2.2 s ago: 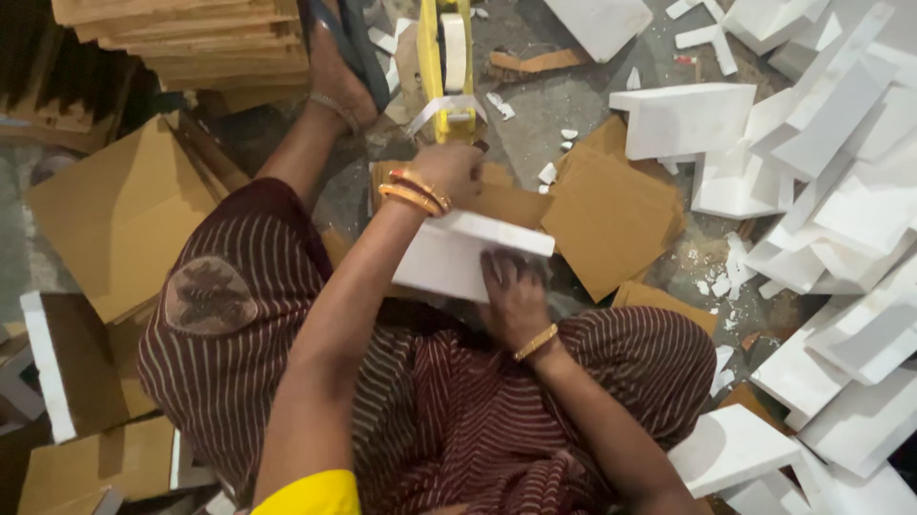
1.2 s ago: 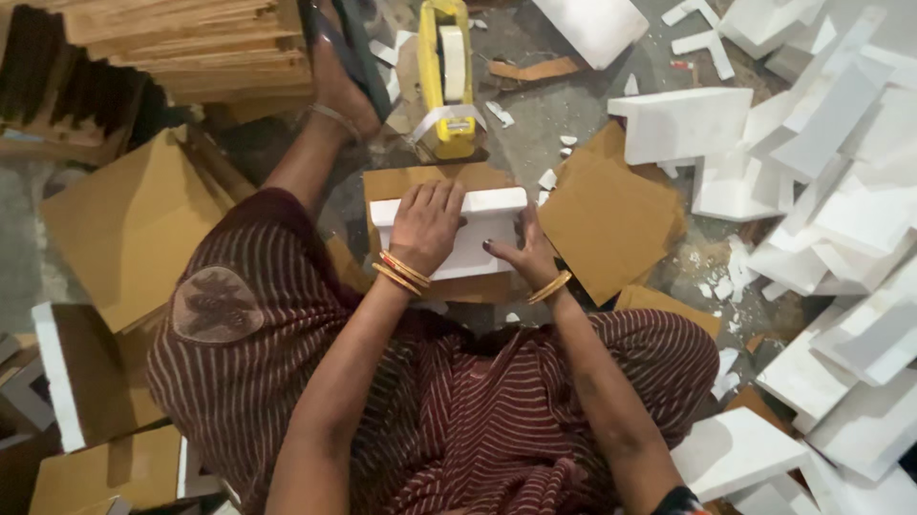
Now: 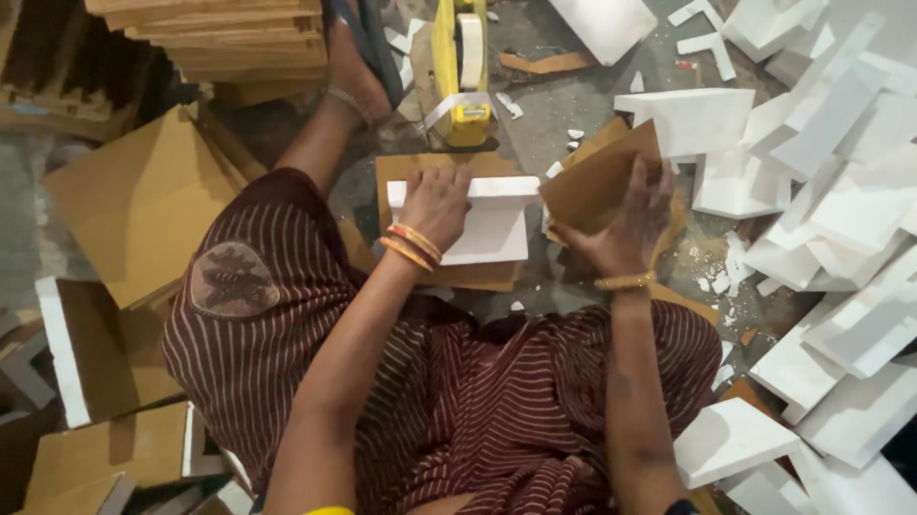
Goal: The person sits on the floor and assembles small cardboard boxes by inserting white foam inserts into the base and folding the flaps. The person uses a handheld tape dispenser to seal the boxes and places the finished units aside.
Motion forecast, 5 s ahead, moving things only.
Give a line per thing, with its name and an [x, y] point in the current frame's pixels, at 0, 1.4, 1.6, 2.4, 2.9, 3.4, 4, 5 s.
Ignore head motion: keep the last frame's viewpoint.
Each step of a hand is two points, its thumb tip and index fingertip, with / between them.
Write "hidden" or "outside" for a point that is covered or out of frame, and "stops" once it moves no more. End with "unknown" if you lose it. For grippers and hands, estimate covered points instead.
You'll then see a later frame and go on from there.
white L-shaped foam piece: [467, 216] [464, 196] [464, 196] [466, 190] [468, 187] [462, 186] [459, 191] [440, 188]
brown cardboard sheet: [602, 179] [472, 233] [474, 234] [473, 235] [469, 225] [462, 230] [446, 230] [426, 227]
left hand: [468, 207]/[462, 175] [475, 196]/[461, 185] [483, 173]/[467, 179] [452, 208]/[455, 181] [450, 203]/[461, 174] [455, 200]/[461, 175] [414, 220]/[394, 179] [392, 204]/[387, 174]
right hand: [550, 235]/[640, 160] [470, 282]/[451, 255] [463, 288]/[455, 251] [459, 285]/[449, 246] [509, 230]/[554, 175] [488, 221]/[518, 176] [492, 208]/[507, 187] [467, 209]/[487, 191]

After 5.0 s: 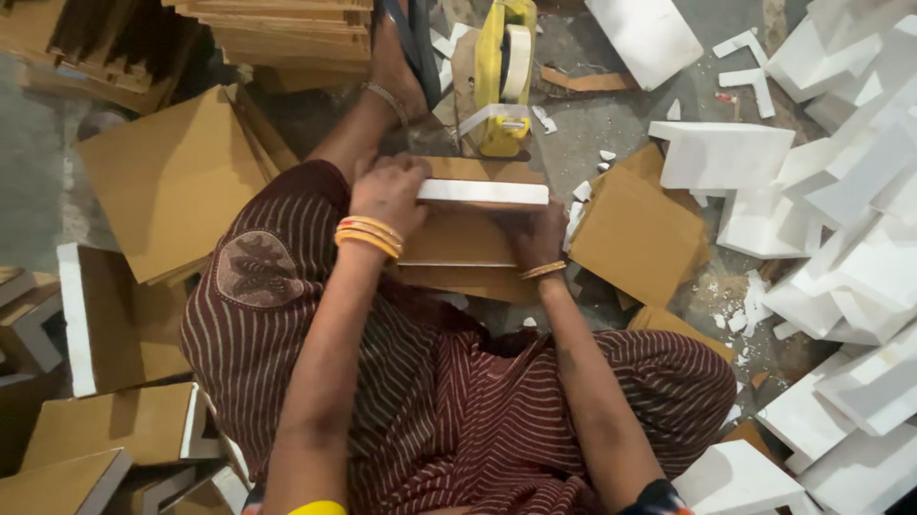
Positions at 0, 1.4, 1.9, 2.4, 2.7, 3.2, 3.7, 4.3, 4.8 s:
white L-shaped foam piece: [473, 193] [471, 180] [472, 179] [474, 172] [469, 173] [468, 174] [487, 191] [487, 199] [521, 193]
brown cardboard sheet: [463, 233] [473, 226] [474, 225] [475, 218] [475, 217] [478, 218] [488, 234] [483, 246] [509, 232]
left hand: [424, 205]/[423, 174] [481, 201]/[471, 169] [471, 199]/[471, 168] [482, 196]/[469, 169] [478, 199]/[468, 167] [472, 199]/[466, 160] [473, 210]/[484, 185] [476, 203]/[488, 183] [462, 201]/[468, 176]
right hand: [496, 217]/[518, 201] [521, 210]/[517, 209] [540, 204]/[540, 194] [518, 140]/[515, 150] [515, 138]/[516, 146] [519, 146]/[517, 145] [530, 189]/[525, 188] [529, 227]/[540, 201] [579, 142]/[568, 125]

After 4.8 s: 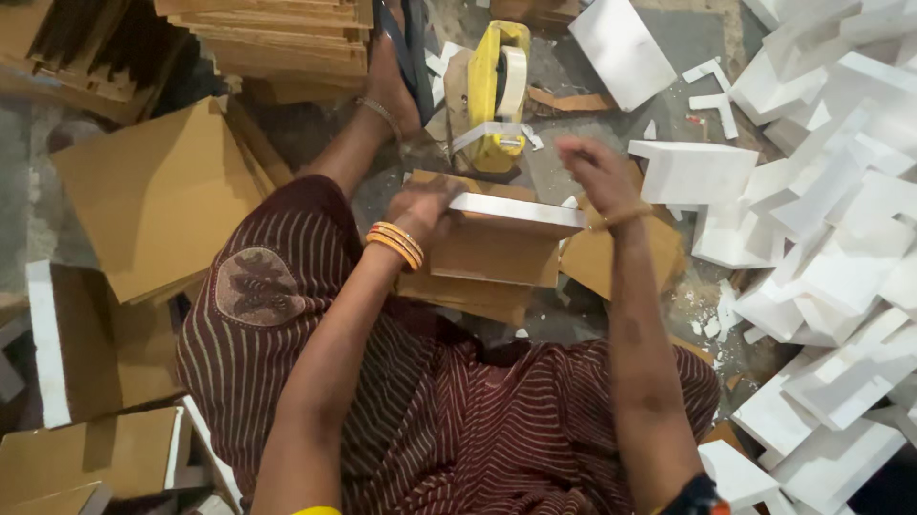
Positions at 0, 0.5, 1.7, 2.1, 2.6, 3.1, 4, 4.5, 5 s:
white L-shaped foam piece: [513, 210] [533, 195] [532, 198] [525, 205] [537, 217] [533, 219] [464, 194] [464, 193] [471, 187]
brown cardboard sheet: [502, 248] [498, 238] [526, 244] [518, 250] [520, 252] [519, 258] [469, 236] stops
left hand: [456, 217]/[462, 193] [477, 209]/[483, 182] [490, 220]/[481, 191] [480, 231]/[467, 189] [502, 225]/[488, 201] [477, 225]/[481, 194] [453, 197]/[461, 177] [469, 209]/[460, 182] [460, 199]/[464, 174]
right hand: [567, 163]/[556, 147] [514, 203]/[511, 204] [520, 172]/[524, 169] [503, 177]/[508, 176] [512, 197]/[513, 188] [519, 232]/[522, 204] [542, 234]/[546, 220] [509, 126]/[508, 131] [508, 215]/[505, 222]

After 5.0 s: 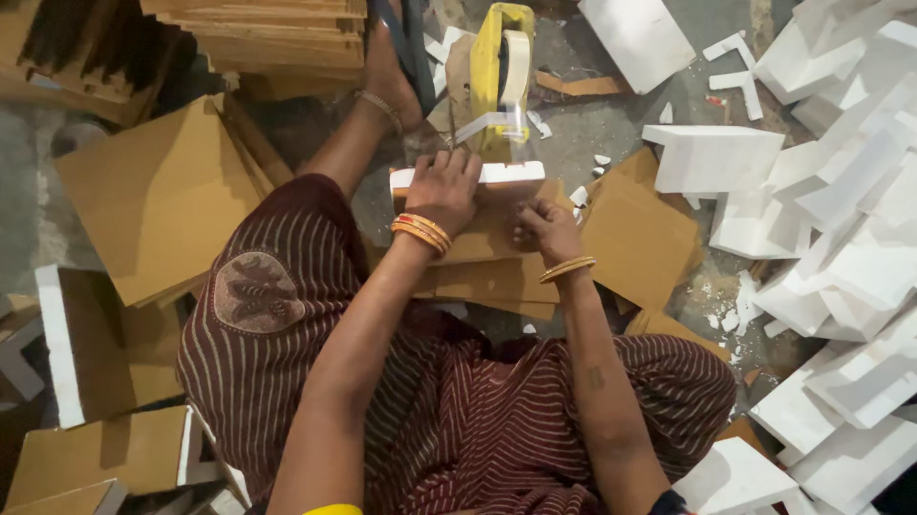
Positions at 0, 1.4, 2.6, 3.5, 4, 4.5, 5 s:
white L-shaped foam piece: [480, 176] [481, 184] [531, 203] [553, 177] [559, 181] [547, 179] [549, 211]
brown cardboard sheet: [480, 226] [484, 226] [517, 244] [561, 211] [535, 226] [530, 226] [537, 249]
left hand: [469, 188]/[472, 163] [466, 199]/[480, 165] [468, 208]/[465, 185] [493, 190]/[495, 172] [501, 206]/[493, 179] [493, 210]/[487, 180] [477, 225]/[485, 201]
right hand: [520, 203]/[517, 210] [516, 160]/[520, 167] [583, 192]/[568, 160] [507, 207]/[501, 205] [537, 206]/[541, 205] [507, 151]/[518, 161] [513, 181]/[514, 171]

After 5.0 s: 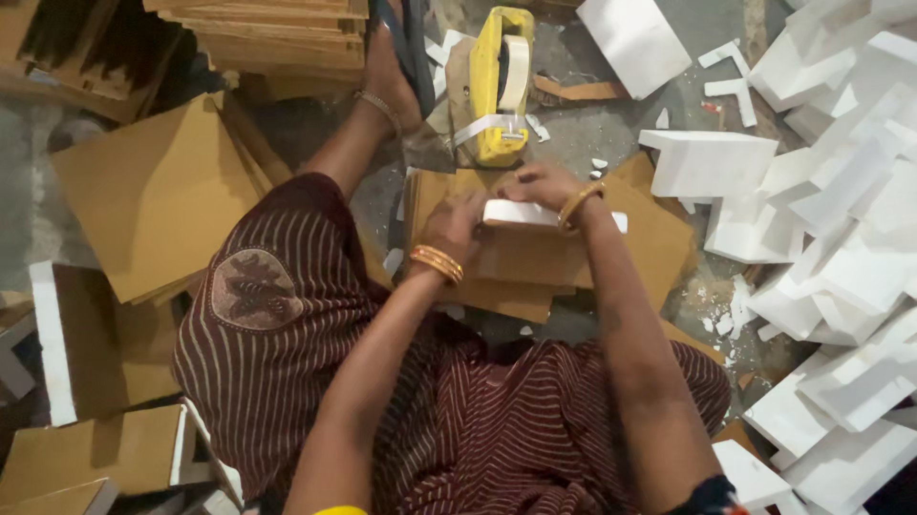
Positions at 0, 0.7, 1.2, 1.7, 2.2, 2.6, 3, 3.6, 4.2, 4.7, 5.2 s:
white L-shaped foam piece: [545, 216] [544, 221] [548, 221] [548, 211] [543, 211] [505, 259] [489, 282] [699, 207] hidden hidden hidden
brown cardboard sheet: [533, 253] [534, 260] [535, 259] [535, 251] [528, 251] [491, 297] [498, 316] [660, 251] hidden hidden hidden
white L-shaped foam piece: [834, 172] [834, 172] [834, 172] [834, 172] [834, 172] [834, 172] [834, 172] [834, 172] [834, 172] [834, 172] [748, 149]
left hand: [474, 229]/[483, 205] [482, 228]/[482, 206] [511, 236]/[509, 181] [502, 234]/[487, 173] [502, 236]/[486, 181] [445, 250]/[445, 219] [449, 256]/[450, 233] [470, 246]/[471, 221] [458, 244]/[461, 226] [473, 236]/[474, 201] [480, 235]/[475, 171]
right hand: [510, 186]/[510, 175] [543, 205]/[556, 188] [563, 246]/[556, 208] [578, 231]/[619, 176] [578, 236]/[583, 208] [573, 308]/[582, 234] [562, 288]/[559, 255] [715, 298]/[722, 277] [336, 291]/[342, 239] [762, 177]/[822, 147] [747, 237]/[798, 207]

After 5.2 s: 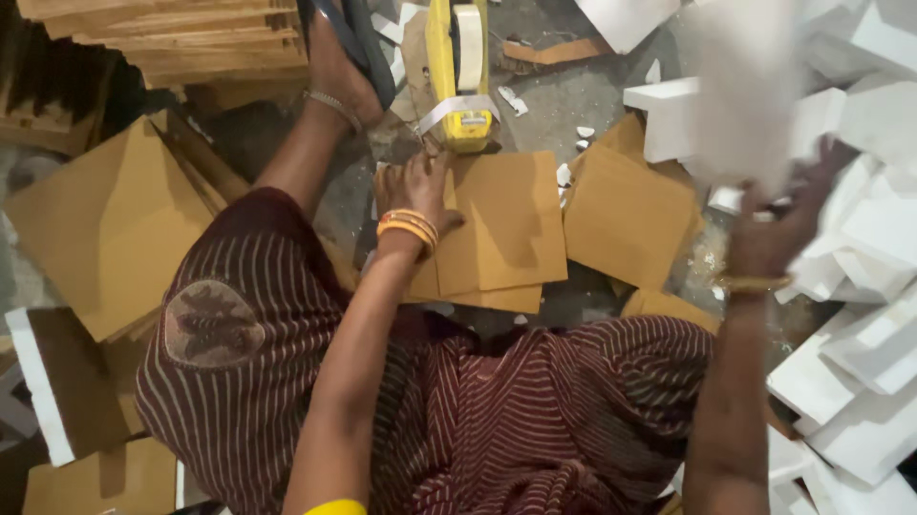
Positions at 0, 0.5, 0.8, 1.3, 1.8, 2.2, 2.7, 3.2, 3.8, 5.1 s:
white L-shaped foam piece: [745, 93] [502, 262] [491, 255] [466, 253] [447, 228] [449, 232] [458, 228] [455, 226] [451, 232] [455, 199]
brown cardboard sheet: [480, 225] [480, 225] [454, 212] [495, 214] hidden hidden hidden hidden hidden hidden
brown cardboard sheet: [626, 219] [626, 219] [626, 219] [626, 219] [626, 219] [626, 219] [626, 219] [613, 206] [579, 219] [455, 246]
left hand: [458, 222]/[443, 154] [432, 187]/[423, 153] [436, 193]/[418, 141] [487, 212]/[472, 193] [422, 217]/[439, 187] [440, 216]/[460, 181] [462, 222]/[448, 188] [462, 220]/[446, 187] [441, 212]/[446, 177] [452, 222]/[438, 182]
right hand: [750, 194]/[807, 155] [552, 293]/[529, 255] [533, 290]/[513, 246] [500, 276]/[487, 243] [536, 233]/[551, 181] [481, 238]/[515, 170] [507, 224]/[521, 190] [591, 260]/[598, 202] [549, 267]/[569, 236] [491, 226]/[522, 166]

